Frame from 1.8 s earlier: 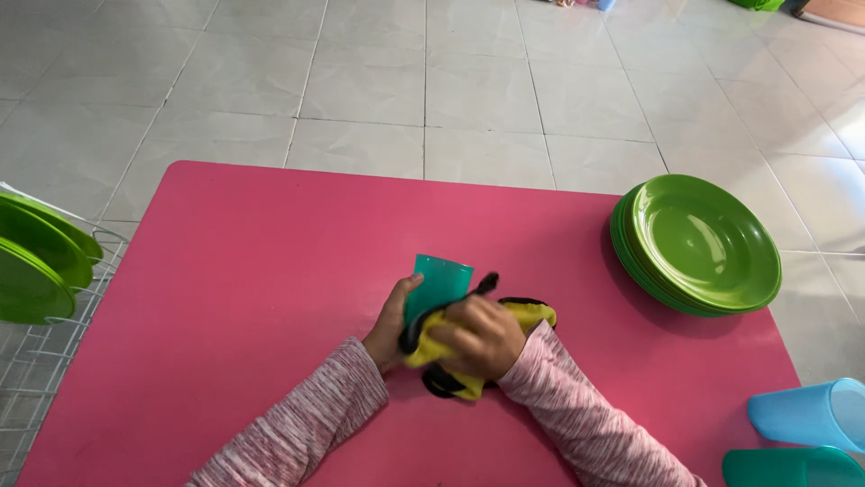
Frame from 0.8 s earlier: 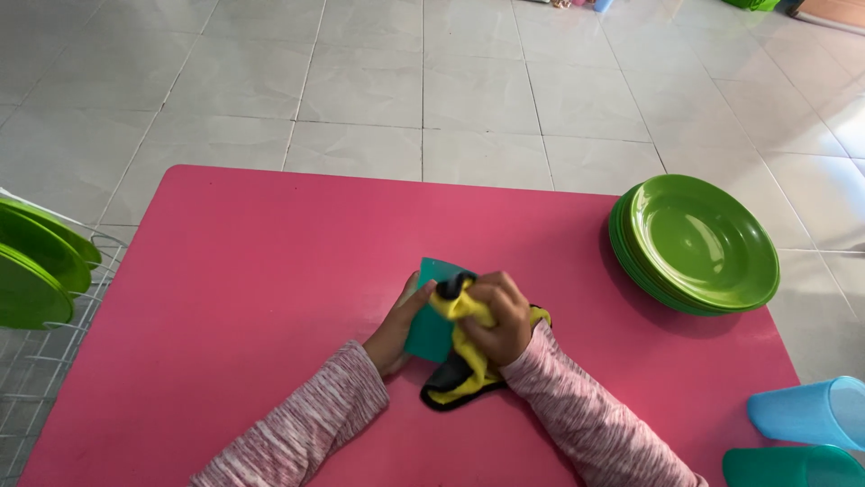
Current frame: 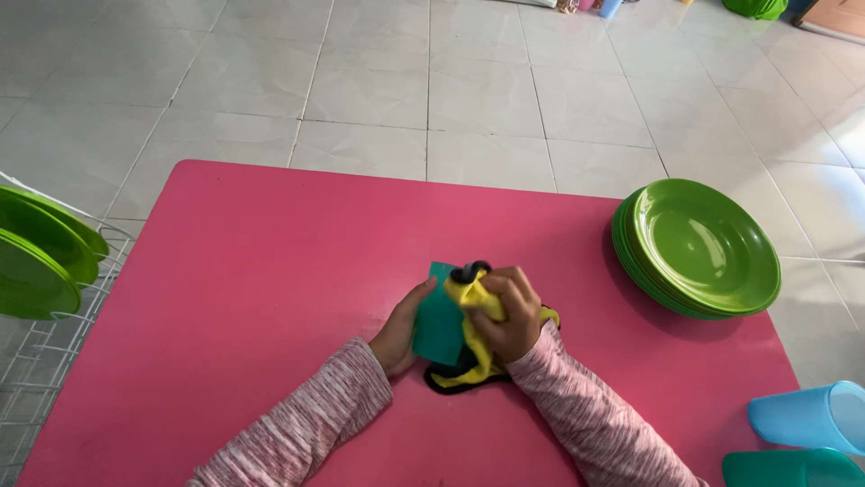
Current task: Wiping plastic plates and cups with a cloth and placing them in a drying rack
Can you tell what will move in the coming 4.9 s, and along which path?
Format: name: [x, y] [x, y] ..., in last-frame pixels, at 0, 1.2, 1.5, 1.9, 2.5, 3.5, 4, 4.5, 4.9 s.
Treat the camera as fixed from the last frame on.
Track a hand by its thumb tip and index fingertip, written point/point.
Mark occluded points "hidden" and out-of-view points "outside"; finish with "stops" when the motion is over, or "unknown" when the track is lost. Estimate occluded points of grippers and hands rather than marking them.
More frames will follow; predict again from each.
teal plastic cup: [439, 314] [448, 302] [440, 290] [447, 305] [447, 306] [444, 286] [437, 287] [440, 273] [444, 297]
yellow cloth with black trim: [476, 329] [481, 326] [457, 345] [482, 327] [483, 321] [460, 341] [454, 343] [461, 329] [481, 312]
left hand: [439, 280]/[463, 280] [445, 271]/[463, 268] [426, 275]/[446, 273] [447, 271]/[459, 264] [440, 275]/[458, 271] [435, 280]/[452, 277] [430, 277]/[448, 282] [428, 261]/[459, 265] [439, 267]/[454, 259]
right hand: [468, 306]/[479, 283] [485, 276]/[489, 265] [441, 376]/[428, 342] [478, 285]/[481, 271] [480, 283]/[485, 266] [449, 363]/[429, 331] [436, 367]/[422, 340] [444, 333]/[440, 304] [480, 280]/[485, 260]

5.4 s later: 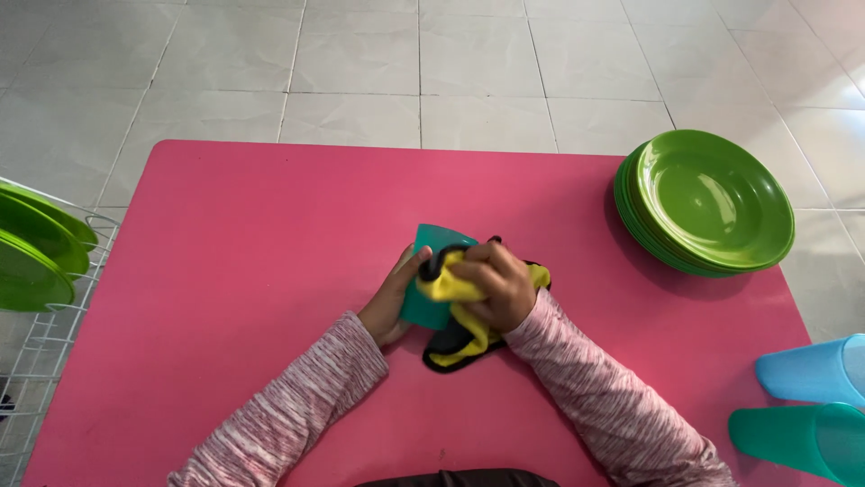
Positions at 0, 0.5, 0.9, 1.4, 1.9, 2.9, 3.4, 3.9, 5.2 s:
teal plastic cup: [428, 276] [430, 263] [433, 254] [430, 277] [442, 276] [417, 237] [418, 238] [418, 233] [435, 261]
yellow cloth with black trim: [465, 303] [447, 323] [457, 304] [465, 303] [481, 280] [465, 294] [465, 294] [521, 256] [463, 290]
left hand: [433, 250]/[442, 239] [410, 233]/[412, 266] [416, 240]/[450, 243] [427, 246]/[450, 240] [426, 250]/[445, 242] [394, 228]/[430, 228] [399, 229]/[420, 243] [439, 265]/[371, 197] [448, 293]/[426, 206]
right hand: [455, 295]/[450, 269] [433, 344]/[409, 318] [440, 315]/[432, 280] [462, 275]/[457, 254] [486, 243]/[491, 225] [447, 297]/[444, 278] [444, 297]/[440, 282] [560, 197]/[548, 194] [450, 302]/[468, 287]

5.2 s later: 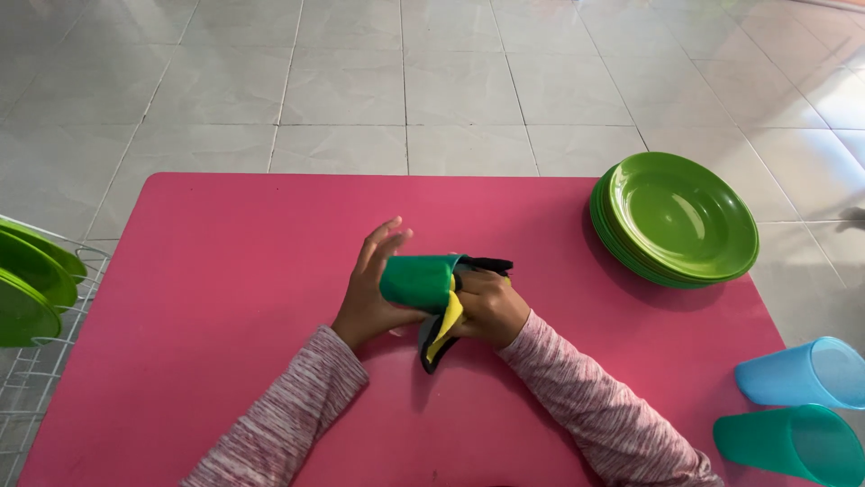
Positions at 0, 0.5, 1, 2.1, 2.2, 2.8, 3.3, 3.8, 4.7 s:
teal plastic cup: [419, 281] [424, 300] [424, 282] [443, 274] [448, 272] [434, 274] [431, 277] [433, 270] [35, 221]
yellow cloth with black trim: [447, 308] [450, 332] [451, 321] [470, 315] [480, 311] [466, 308] [462, 303] [465, 298] [420, 305]
left hand: [433, 312]/[409, 229] [387, 265]/[415, 274] [397, 263]/[404, 247] [398, 270]/[408, 249] [399, 271]/[415, 254] [396, 267]/[414, 244] [403, 276]/[409, 236] [407, 277]/[400, 239] [57, 214]/outside
right hand: [434, 320]/[452, 306] [421, 334]/[411, 317] [434, 296]/[437, 315] [458, 278]/[434, 269] [454, 301]/[451, 301] [445, 313]/[453, 308] [441, 304]/[437, 294] [439, 314]/[429, 284] [426, 328]/[403, 310]

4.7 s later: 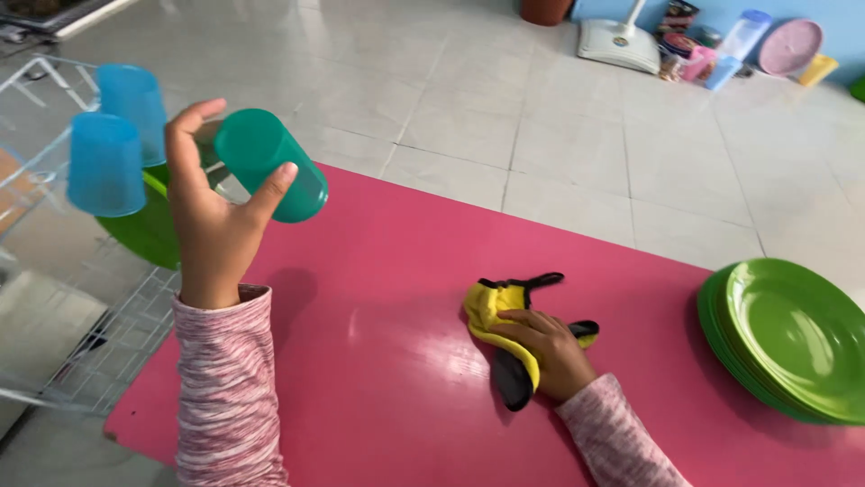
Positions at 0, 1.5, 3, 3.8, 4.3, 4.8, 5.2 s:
teal plastic cup: [272, 165] [29, 201] hidden hidden hidden hidden hidden
yellow cloth with black trim: [506, 331] [506, 331] [535, 338] [563, 362] stops
light green plastic plate: [803, 333] [803, 333] [813, 332] [791, 311] [637, 245] [537, 270] [479, 236]
left hand: [289, 164]/[220, 110] [188, 143]/[117, 118] [491, 332]/[503, 297] [503, 327]/[518, 299] [463, 272]/[492, 263] [457, 265]/[474, 255] [411, 241]/[427, 229]
right hand: [504, 354]/[487, 329] [503, 351]/[488, 329] [729, 319]/[741, 288] [729, 316]/[714, 303] [599, 305]/[589, 286] [509, 344]/[512, 324] [505, 366]/[526, 296]

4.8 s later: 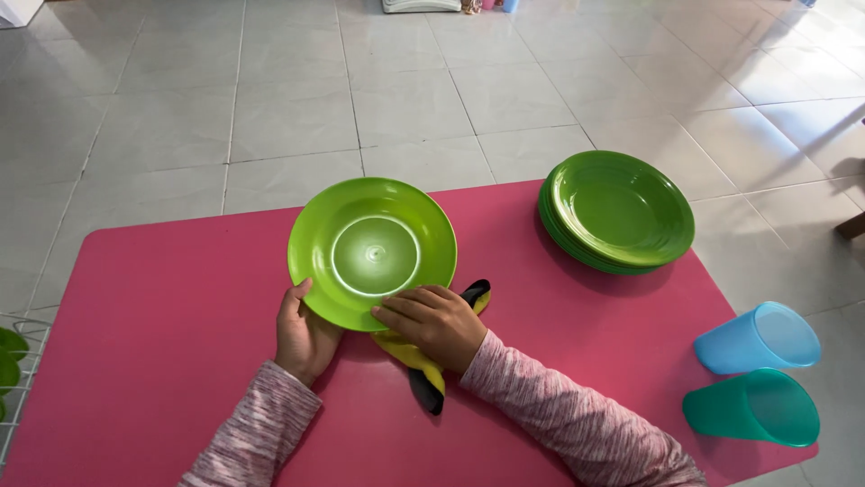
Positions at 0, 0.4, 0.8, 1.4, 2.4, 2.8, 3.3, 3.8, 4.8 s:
yellow cloth with black trim: [419, 356] [419, 356] [407, 326] [478, 231] [429, 267] [373, 324] [418, 279] [389, 343] [458, 354]
light green plastic plate: [373, 253] [309, 240] [306, 245] [383, 277] [379, 291] [391, 291] [384, 286] [384, 282] [391, 294]
left hand: [308, 276]/[326, 256] [247, 273]/[265, 251] [228, 263]/[258, 243] [313, 269]/[349, 260] [313, 278]/[355, 266] [325, 281]/[372, 278] [307, 279]/[348, 263] [308, 278]/[361, 266] [318, 280]/[360, 267]
right hand: [379, 333]/[376, 312] [385, 355]/[379, 279] [393, 353]/[389, 292] [480, 221]/[500, 187] [434, 281]/[438, 248] [368, 338]/[370, 301] [418, 290]/[425, 253] [386, 356]/[387, 317] [454, 355]/[455, 322]

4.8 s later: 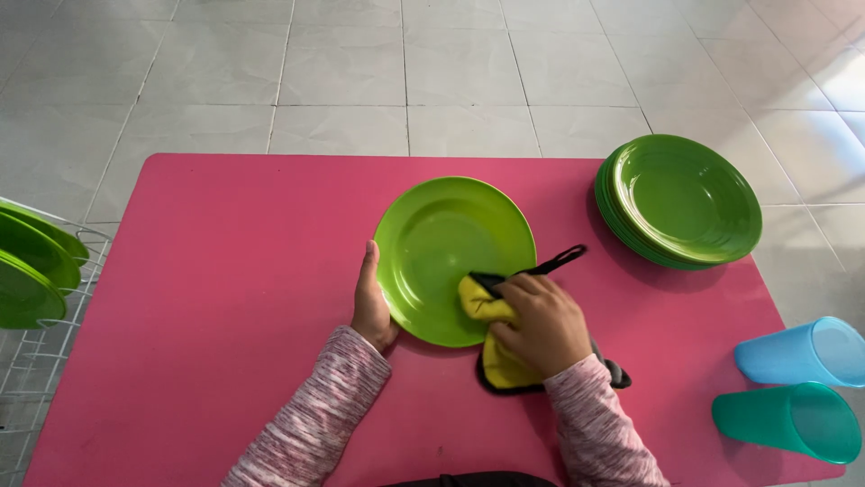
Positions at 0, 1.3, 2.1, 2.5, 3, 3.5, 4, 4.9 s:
yellow cloth with black trim: [503, 331] [499, 325] [492, 306] [446, 358] [488, 301] [432, 346] [503, 272] [438, 326]
light green plastic plate: [454, 261] [452, 258] [461, 271] [470, 269] [460, 270] [472, 279] [469, 284] [480, 286]
left hand: [369, 239]/[409, 233] [376, 238]/[387, 236] [384, 242]/[424, 239] [391, 247]/[441, 248] [385, 241]/[424, 237] [396, 256]/[436, 263] [388, 248]/[428, 247] [397, 252]/[437, 256]
right hand: [494, 333]/[498, 300] [494, 315]/[490, 277] [497, 287]/[495, 251] [435, 326]/[427, 292] [497, 277]/[498, 241] [424, 314]/[414, 278] [512, 243]/[520, 210] [412, 303]/[409, 266]

